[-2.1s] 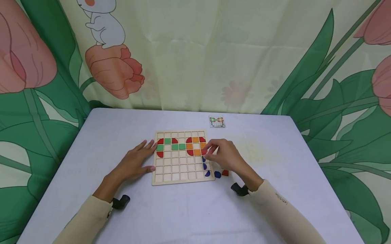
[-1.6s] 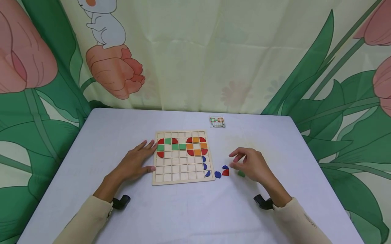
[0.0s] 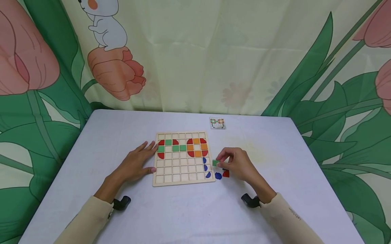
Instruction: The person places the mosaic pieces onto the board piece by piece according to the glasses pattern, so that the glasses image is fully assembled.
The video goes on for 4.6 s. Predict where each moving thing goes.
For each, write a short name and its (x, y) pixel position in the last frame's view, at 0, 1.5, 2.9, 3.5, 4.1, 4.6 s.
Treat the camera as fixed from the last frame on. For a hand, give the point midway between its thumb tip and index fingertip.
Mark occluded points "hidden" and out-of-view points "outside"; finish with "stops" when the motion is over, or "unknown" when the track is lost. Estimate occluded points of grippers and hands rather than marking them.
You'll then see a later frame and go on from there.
green square tile: (216, 163) (169, 156) stops
right hand: (219, 163) (172, 155) (172, 156) (196, 156) (225, 168) (228, 174)

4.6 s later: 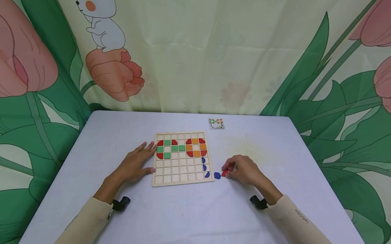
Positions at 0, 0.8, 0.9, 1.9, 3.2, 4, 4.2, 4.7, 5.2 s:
red quarter-circle tile: (225, 174) (215, 164) (210, 162) (178, 155) (173, 155) stops
right hand: (227, 174) (216, 166) (210, 164) (182, 155) (176, 155) (207, 154) (214, 158) (226, 168) (225, 170)

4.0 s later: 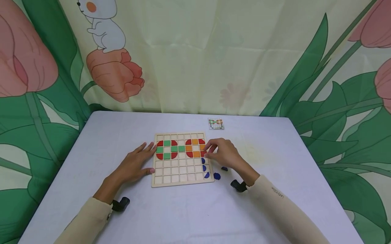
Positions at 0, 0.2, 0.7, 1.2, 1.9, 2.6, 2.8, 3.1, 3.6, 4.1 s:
blue semicircle tile: (224, 169) (224, 169) (224, 168) (222, 169) (199, 163) (177, 165) (172, 165) (166, 165) (161, 165) (161, 165)
right hand: (207, 154) (215, 158) (226, 168) (225, 170) (200, 164) (178, 166) (173, 166) (167, 166) (161, 166) (160, 164)

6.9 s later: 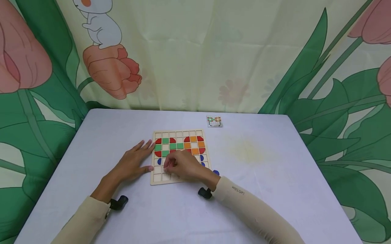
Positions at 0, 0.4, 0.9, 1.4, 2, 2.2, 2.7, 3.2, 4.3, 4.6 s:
right hand: (166, 171) (163, 173) (157, 179) (146, 188) (146, 192) (151, 191) (185, 179) (217, 173) (216, 176) (215, 171)

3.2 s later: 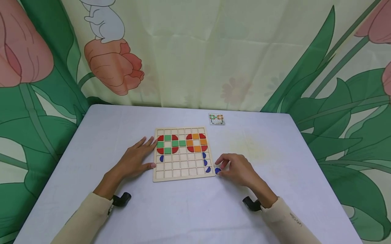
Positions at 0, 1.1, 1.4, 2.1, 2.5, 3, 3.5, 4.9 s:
blue semicircle tile: (217, 170) (218, 171) (217, 166) (179, 164) (164, 166) stops
right hand: (219, 171) (219, 174) (217, 169) (179, 167) (165, 166) (162, 167) (173, 164) (221, 174)

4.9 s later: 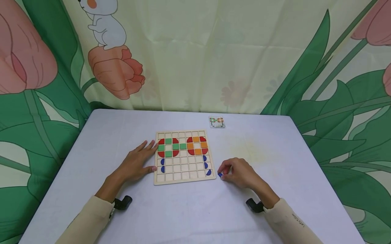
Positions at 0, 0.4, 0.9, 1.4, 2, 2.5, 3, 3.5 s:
blue semicircle tile: (221, 175) (218, 178) (218, 178) (211, 170) (188, 170) (174, 172) (168, 173) (168, 176)
right hand: (222, 177) (221, 178) (220, 180) (212, 174) (188, 171) (174, 175) (168, 176) (169, 177)

